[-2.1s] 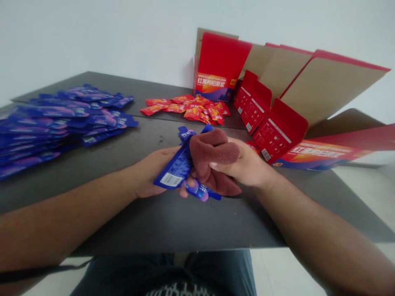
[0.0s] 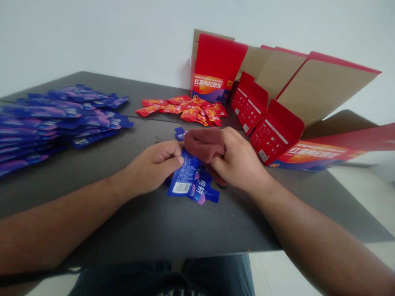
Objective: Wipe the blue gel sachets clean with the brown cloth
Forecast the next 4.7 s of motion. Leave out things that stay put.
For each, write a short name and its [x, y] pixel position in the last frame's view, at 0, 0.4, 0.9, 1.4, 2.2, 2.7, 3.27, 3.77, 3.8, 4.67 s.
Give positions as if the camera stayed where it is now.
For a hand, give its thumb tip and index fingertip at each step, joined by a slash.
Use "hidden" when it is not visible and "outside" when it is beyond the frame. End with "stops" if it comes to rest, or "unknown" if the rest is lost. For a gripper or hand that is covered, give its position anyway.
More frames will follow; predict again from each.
brown cloth: [204, 146] [209, 141] [207, 143] [204, 146] [190, 168] [181, 190] [186, 177] [197, 157] [199, 153] [203, 148]
blue gel sachet: [186, 170] [187, 171] [186, 171] [187, 170] [187, 147] [183, 156] [187, 153] [182, 168] [181, 169] [184, 166]
left hand: [186, 160]/[175, 167] [186, 162]/[176, 169] [186, 162]/[178, 168] [187, 161]/[178, 167] [183, 151]/[171, 156] [183, 152]/[173, 157] [186, 154]/[175, 160] unknown
right hand: [211, 153]/[211, 149] [212, 152]/[210, 145] [210, 154]/[209, 148] [209, 155]/[207, 149] [199, 174]/[193, 169] [195, 181]/[188, 175] [201, 175]/[195, 171] [205, 165]/[203, 160] [207, 163]/[205, 158] [210, 159]/[210, 155]

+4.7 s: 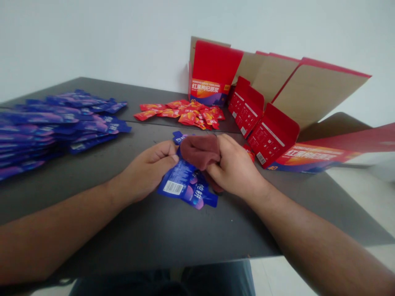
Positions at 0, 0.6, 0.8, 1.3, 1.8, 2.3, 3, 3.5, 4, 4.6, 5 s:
brown cloth: [200, 151] [190, 171] [196, 159] [187, 177] [207, 149] [209, 148] [204, 151] [204, 151] [218, 137] [225, 130] [224, 131]
blue gel sachet: [181, 170] [173, 183] [179, 176] [186, 154] [181, 166] [128, 141] [32, 177] [22, 171] [7, 179] stops
blue gel sachet: [178, 138] [178, 138] [178, 138] [178, 138] [178, 138] [178, 138] [178, 138] [178, 138] [178, 138] [178, 138] [191, 149]
left hand: [182, 157]/[172, 164] [183, 159]/[172, 165] [182, 159]/[173, 164] [181, 158]/[171, 163] [177, 154]/[168, 159] [101, 142]/[92, 152] [14, 193]/[10, 205] [17, 183]/outside [141, 167]/[141, 168] [203, 143]/[180, 127] [197, 140]/[186, 125]
right hand: [207, 162]/[207, 158] [203, 171]/[202, 167] [205, 167]/[204, 163] [203, 174]/[200, 170] [209, 158]/[208, 150] [210, 153]/[207, 140] [206, 157]/[205, 147] [206, 156]/[202, 141] [216, 139]/[217, 128] [222, 132]/[223, 123] [223, 133]/[223, 122]

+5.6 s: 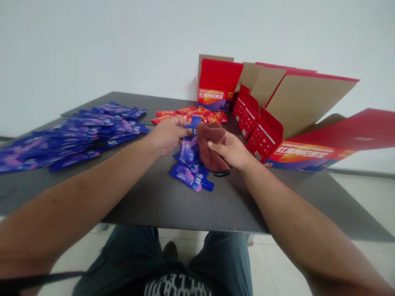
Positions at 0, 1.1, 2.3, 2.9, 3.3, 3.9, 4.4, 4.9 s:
brown cloth: [212, 146] [206, 152] [208, 141] [205, 142] [198, 148] [203, 142] [196, 152] [203, 143]
blue gel sachet: [191, 146] [188, 155] [189, 152] [193, 157] [189, 162] [190, 158] [186, 163] [190, 158]
left hand: [197, 132]/[190, 126] [189, 141]/[184, 146] [188, 139]/[183, 146] [195, 144]/[192, 148] [193, 144]/[187, 148] stops
right hand: [205, 144]/[202, 135] [198, 143]/[199, 143] [211, 146]/[212, 140] [209, 147]/[207, 144] [206, 150]/[204, 147] [208, 148]/[207, 146] [205, 153]/[204, 151] [207, 149]/[207, 147]

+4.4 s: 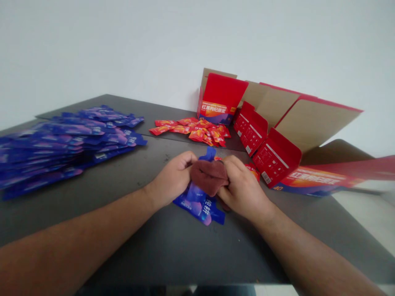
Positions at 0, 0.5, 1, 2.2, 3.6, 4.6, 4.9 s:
brown cloth: [209, 177] [217, 166] [208, 180] [217, 167] [216, 169] [212, 178] [209, 182]

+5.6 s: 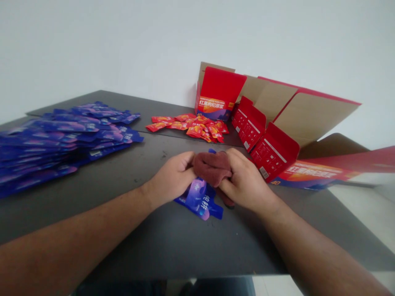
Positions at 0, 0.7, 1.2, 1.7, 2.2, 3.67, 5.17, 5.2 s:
brown cloth: [212, 168] [216, 162] [220, 159] [223, 157] [203, 187] [207, 174] [206, 176] [202, 182]
blue gel sachet: [198, 187] [199, 185] [200, 186] [200, 185] [201, 165] [191, 186] [190, 187] [186, 189]
left hand: [205, 167]/[204, 170] [204, 169]/[202, 173] [203, 169]/[200, 174] [201, 170]/[197, 175] [202, 163]/[193, 166] stops
right hand: [219, 173]/[221, 170] [220, 168]/[221, 163] [221, 165]/[222, 159] [221, 163]/[221, 153] [214, 189]/[212, 187] [217, 176]/[217, 173] [213, 183]/[212, 180] [212, 186]/[210, 183]

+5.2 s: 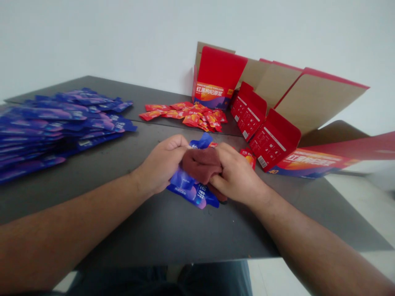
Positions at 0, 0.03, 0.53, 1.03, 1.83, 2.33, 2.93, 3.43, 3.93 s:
brown cloth: [202, 164] [198, 171] [188, 183] [191, 176] [197, 169] [216, 147] [213, 149] [206, 157] [200, 165]
blue gel sachet: [185, 176] [181, 178] [191, 158] [191, 154] [183, 180] [191, 171] [190, 171] [187, 171] [183, 175]
right hand: [209, 172]/[208, 169] [208, 175]/[206, 172] [200, 179]/[197, 177] [201, 177]/[196, 172] [210, 170]/[207, 165] [216, 156]/[216, 148] [214, 158]/[212, 150] [211, 166]/[212, 161] [210, 170]/[208, 166]

